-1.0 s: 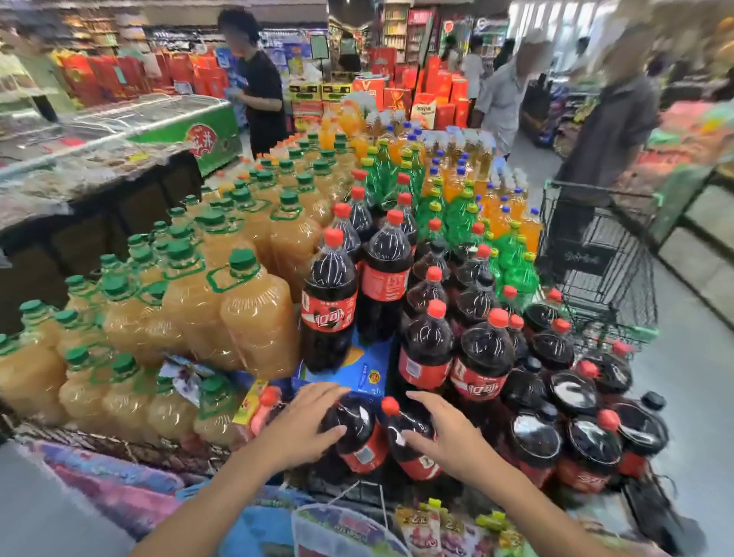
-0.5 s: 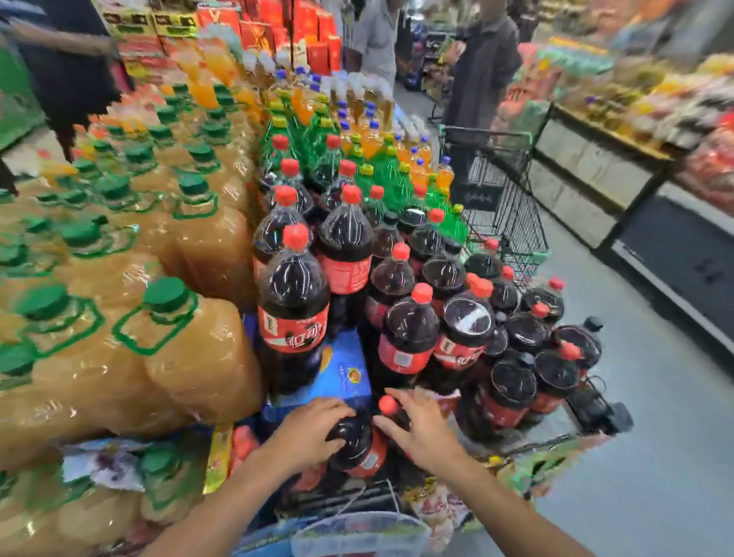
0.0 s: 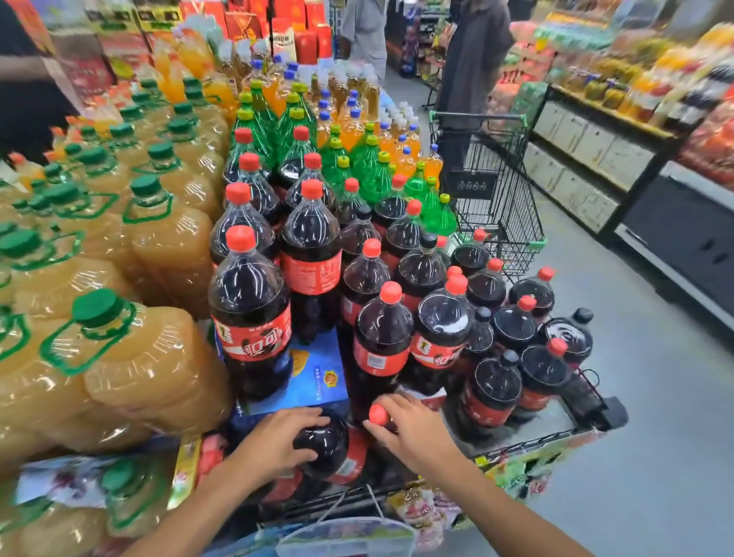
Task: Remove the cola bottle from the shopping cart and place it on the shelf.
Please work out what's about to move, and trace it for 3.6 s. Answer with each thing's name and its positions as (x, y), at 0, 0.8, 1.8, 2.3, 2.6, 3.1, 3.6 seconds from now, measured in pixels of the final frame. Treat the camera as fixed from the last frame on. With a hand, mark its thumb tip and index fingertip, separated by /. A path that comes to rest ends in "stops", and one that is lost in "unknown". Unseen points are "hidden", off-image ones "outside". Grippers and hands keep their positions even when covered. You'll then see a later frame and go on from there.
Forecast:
red-capped cola bottle: (391, 436) (440, 427) (447, 428) stops
red-capped cola bottle: (333, 450) (334, 451) (387, 442) (380, 443) stops
red-capped cola bottle: (279, 485) (279, 485) (279, 485) (279, 485) (269, 475) (321, 471) (322, 469)
left hand: (317, 451)/(329, 413) (317, 457)/(326, 418) (399, 423)/(385, 393) (292, 440)/(287, 396) (241, 491)/(231, 451) (324, 458)/(307, 430) (331, 454)/(314, 426)
right hand: (365, 424)/(376, 415) (435, 399)/(441, 389) (451, 395)/(453, 381) (447, 401)/(451, 381) stops

